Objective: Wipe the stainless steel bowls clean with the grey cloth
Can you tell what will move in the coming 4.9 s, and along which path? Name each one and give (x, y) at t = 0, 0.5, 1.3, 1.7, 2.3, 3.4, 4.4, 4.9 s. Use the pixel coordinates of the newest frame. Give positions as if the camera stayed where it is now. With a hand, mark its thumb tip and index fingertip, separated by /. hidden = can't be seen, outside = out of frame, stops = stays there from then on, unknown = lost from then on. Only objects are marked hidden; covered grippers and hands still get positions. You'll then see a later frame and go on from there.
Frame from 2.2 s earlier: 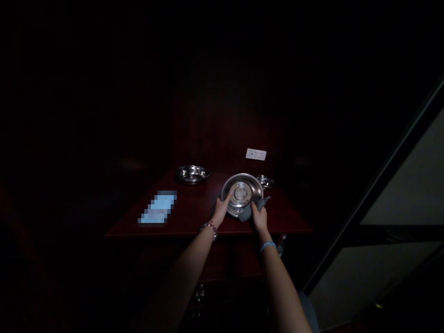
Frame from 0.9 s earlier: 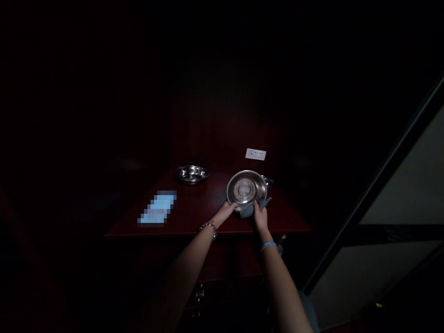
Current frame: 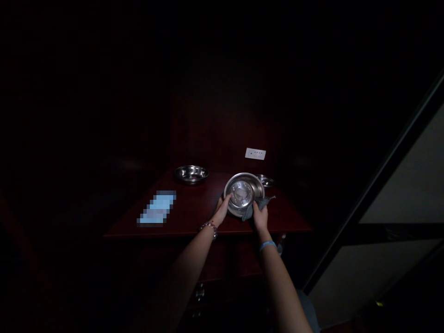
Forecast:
grey cloth: (255, 207) (254, 207) (255, 207) (254, 207) (254, 208) (255, 208) (264, 201) (271, 203)
left hand: (231, 194)/(232, 192) (228, 191)/(230, 191) (237, 196)/(233, 190) (235, 196)/(234, 191) (230, 192)/(231, 193) (225, 189)/(232, 193) (223, 189)/(229, 194) unknown
right hand: (255, 202)/(256, 199) (253, 202)/(253, 201) (257, 202)/(256, 199) (256, 202)/(256, 200) (255, 202)/(255, 200) (255, 203)/(255, 201) (263, 199)/(268, 198) (268, 201)/(279, 204)

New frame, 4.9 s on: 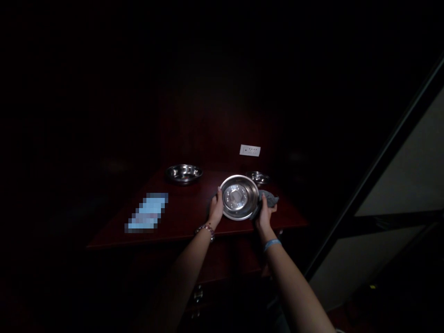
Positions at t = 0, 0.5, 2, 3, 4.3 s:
grey cloth: (267, 200) (245, 197) (249, 218) (250, 203) (252, 204)
right hand: (265, 197)/(275, 200) (237, 210)/(239, 191) (259, 234)/(245, 221) (262, 196)/(259, 194) (249, 219)/(243, 210)

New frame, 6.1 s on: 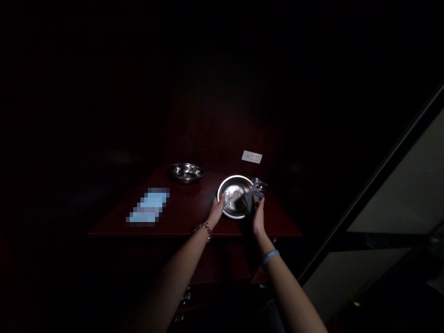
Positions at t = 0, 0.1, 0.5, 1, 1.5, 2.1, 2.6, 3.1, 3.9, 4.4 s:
round stainless steel bowl: (237, 197) (237, 197) (239, 198) (242, 198) (250, 195) (242, 190) (237, 193) stops
grey cloth: hidden (251, 199) (252, 207) (252, 209) (253, 207) (243, 204) stops
left hand: (224, 194)/(225, 193) (224, 195)/(225, 193) (225, 194)/(227, 193) (231, 196)/(229, 192) (244, 212)/(242, 206) (236, 200)/(236, 199) (223, 196)/(222, 198) (233, 199)/(231, 195) (232, 199)/(230, 194) (230, 200)/(228, 195)

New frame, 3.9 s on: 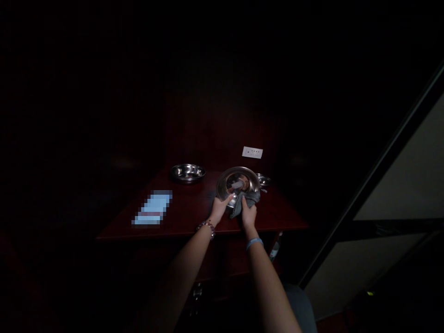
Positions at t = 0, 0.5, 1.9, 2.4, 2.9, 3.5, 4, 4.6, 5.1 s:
left hand: (234, 195)/(232, 191) (232, 197)/(230, 192) (235, 196)/(233, 193) (237, 199)/(236, 196) (226, 194)/(224, 190) (240, 200)/(238, 195) (223, 195)/(223, 195) (223, 191)/(225, 191) (225, 191)/(226, 194)

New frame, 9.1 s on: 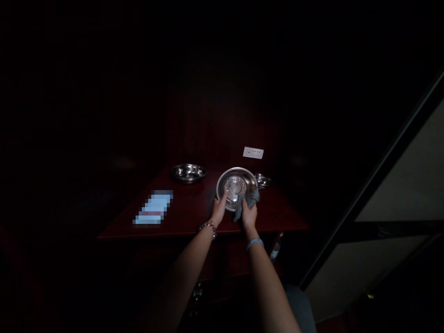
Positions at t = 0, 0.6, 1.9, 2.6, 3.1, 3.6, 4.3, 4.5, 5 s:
left hand: (228, 192)/(227, 190) (230, 196)/(228, 191) (224, 193)/(225, 193) (226, 191)/(227, 191) (226, 192)/(227, 192) (227, 192)/(227, 192) (219, 189)/(223, 193) (219, 189)/(225, 194) (223, 190)/(227, 192)

